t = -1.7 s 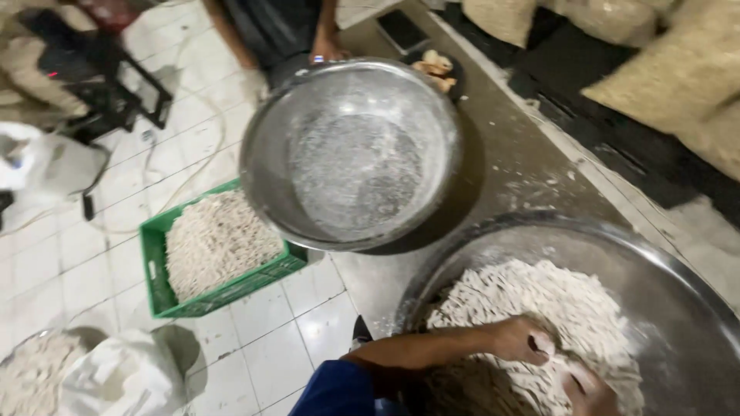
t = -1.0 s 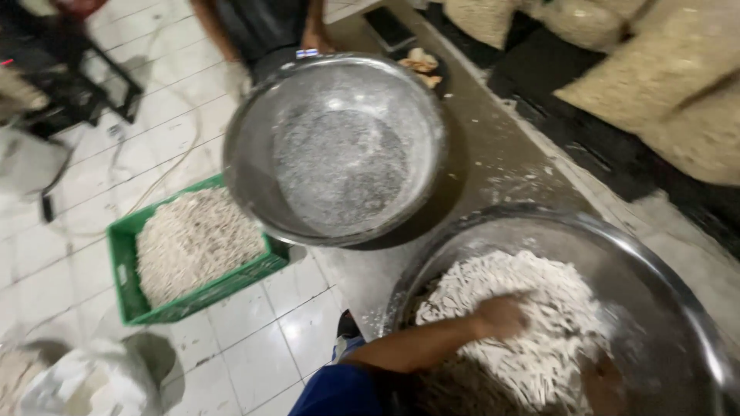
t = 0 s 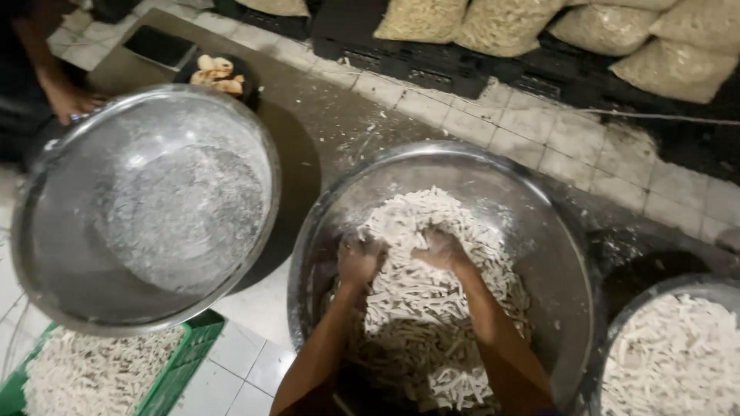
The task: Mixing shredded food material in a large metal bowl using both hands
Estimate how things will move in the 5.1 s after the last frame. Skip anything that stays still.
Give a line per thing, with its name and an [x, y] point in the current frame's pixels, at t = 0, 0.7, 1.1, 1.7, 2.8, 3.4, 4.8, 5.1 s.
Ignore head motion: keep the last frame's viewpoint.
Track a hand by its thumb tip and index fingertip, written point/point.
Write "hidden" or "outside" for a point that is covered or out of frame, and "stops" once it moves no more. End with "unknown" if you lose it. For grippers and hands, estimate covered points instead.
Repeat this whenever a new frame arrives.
pile of white floured food strips: [434, 295] [433, 296] [432, 298] [439, 297] [441, 292] [450, 286] [441, 289] [444, 290]
left hand: [383, 242]/[359, 238] [421, 238]/[415, 244] [441, 280]/[436, 261] [426, 243]/[418, 223] [447, 240]/[430, 238] [418, 264]/[393, 245] [443, 246]/[438, 238] [383, 242]/[370, 237]
right hand: [408, 256]/[428, 231] [457, 265]/[470, 257] [413, 239]/[421, 209] [487, 265]/[486, 245] [471, 254]/[482, 247] [498, 279]/[508, 258] [434, 241]/[435, 233] [498, 262]/[501, 264]

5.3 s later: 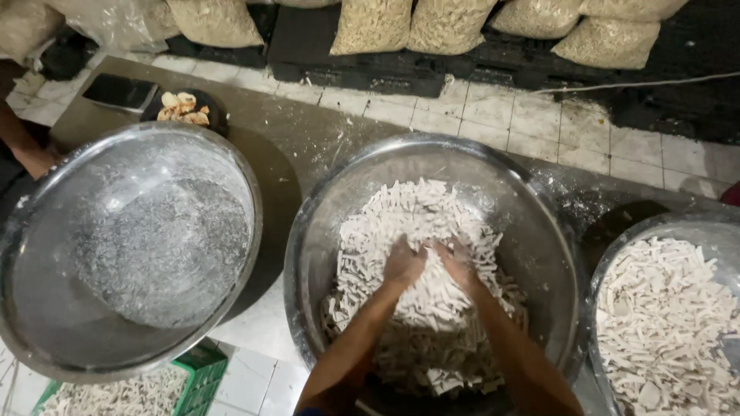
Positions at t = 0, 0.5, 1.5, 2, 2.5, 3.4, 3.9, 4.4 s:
pile of white floured food strips: [424, 283] [420, 281] [427, 252] [436, 244] [431, 284] [422, 286] [419, 283] [416, 278]
left hand: [425, 246]/[399, 237] [406, 224]/[383, 220] [396, 238]/[377, 238] [413, 233]/[399, 226] [396, 248]/[379, 257] [367, 241]/[340, 229] [397, 248]/[383, 261] [354, 268]/[355, 260]
right hand: [435, 243]/[448, 238] [442, 230]/[447, 215] [497, 247]/[490, 239] [482, 214]/[464, 214] [503, 265]/[496, 250] [429, 250]/[432, 233] [435, 235]/[429, 237] [417, 265]/[414, 252]

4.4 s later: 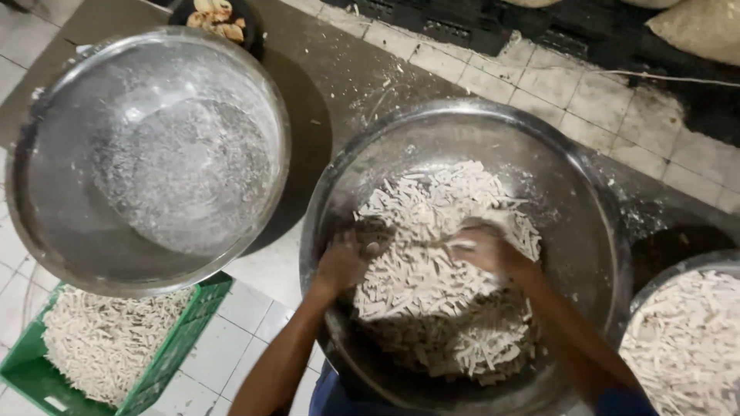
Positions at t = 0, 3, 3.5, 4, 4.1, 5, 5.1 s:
pile of white floured food strips: [445, 268] [460, 270] [460, 262] stops
left hand: [384, 248]/[385, 237] [449, 236]/[434, 245] [465, 187]/[454, 191] [442, 232]/[422, 224] [453, 236]/[422, 209] [404, 193]/[388, 180] [407, 196]/[394, 180]
right hand: [447, 252]/[446, 237] [506, 240]/[513, 234] [507, 198]/[522, 192] [495, 247]/[498, 245] [487, 241]/[483, 232] [518, 255]/[527, 245] [514, 252]/[523, 245]

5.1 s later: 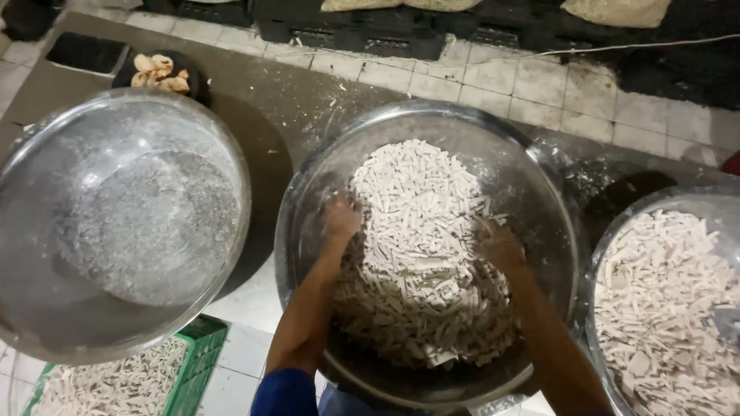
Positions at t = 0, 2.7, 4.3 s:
left hand: [364, 198]/[348, 186] [413, 211]/[386, 216] [389, 166]/[390, 155]
right hand: [472, 230]/[480, 222] [432, 209]/[450, 221] [466, 214]/[458, 189]

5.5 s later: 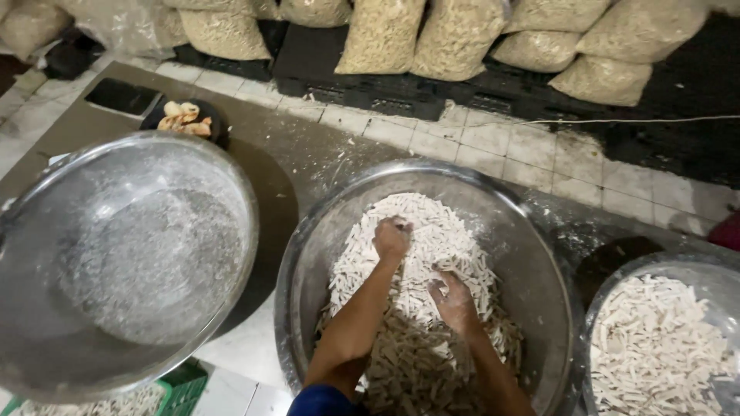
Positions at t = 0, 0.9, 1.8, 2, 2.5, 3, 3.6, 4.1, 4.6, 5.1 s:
left hand: [403, 223]/[400, 218] [373, 275]/[362, 260] [402, 261]/[378, 266] [397, 247]/[382, 238] [382, 254]/[388, 250] [365, 237]/[353, 237] [378, 250]/[378, 249] [398, 266]/[389, 263] [403, 266]/[388, 272] [401, 295]/[394, 308]
right hand: [431, 286]/[433, 276] [456, 281]/[452, 262] [431, 265]/[436, 262] [443, 256]/[439, 244] [457, 273]/[450, 242] [468, 248]/[473, 248] [461, 252]/[466, 240] [448, 262]/[461, 257] [426, 277]/[423, 281] [425, 294]/[421, 296]

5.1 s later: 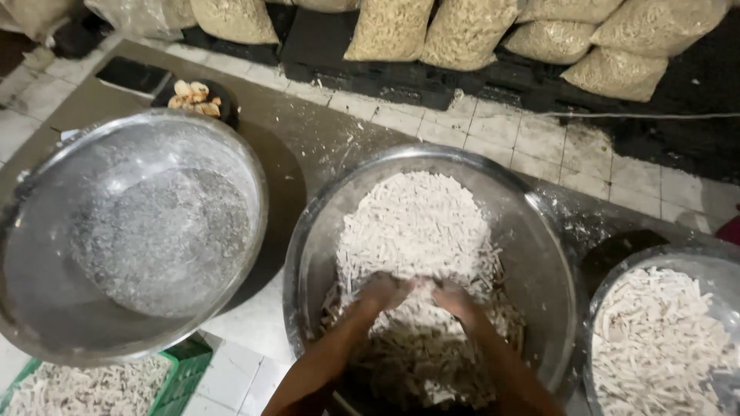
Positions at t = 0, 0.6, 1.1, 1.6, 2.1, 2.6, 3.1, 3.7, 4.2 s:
left hand: [403, 281]/[397, 294] [391, 270]/[374, 256] [418, 243]/[408, 223] [370, 263]/[358, 251] [407, 277]/[372, 268] [415, 294]/[414, 277] [418, 293]/[418, 278] [418, 293]/[417, 278] [419, 289]/[415, 273]
right hand: [427, 281]/[423, 284] [449, 214]/[461, 211] [430, 225]/[428, 227] [466, 258]/[473, 250] [438, 283]/[448, 274] [415, 294]/[415, 280] [430, 289]/[431, 283] [437, 277]/[434, 272] [434, 289]/[427, 277]

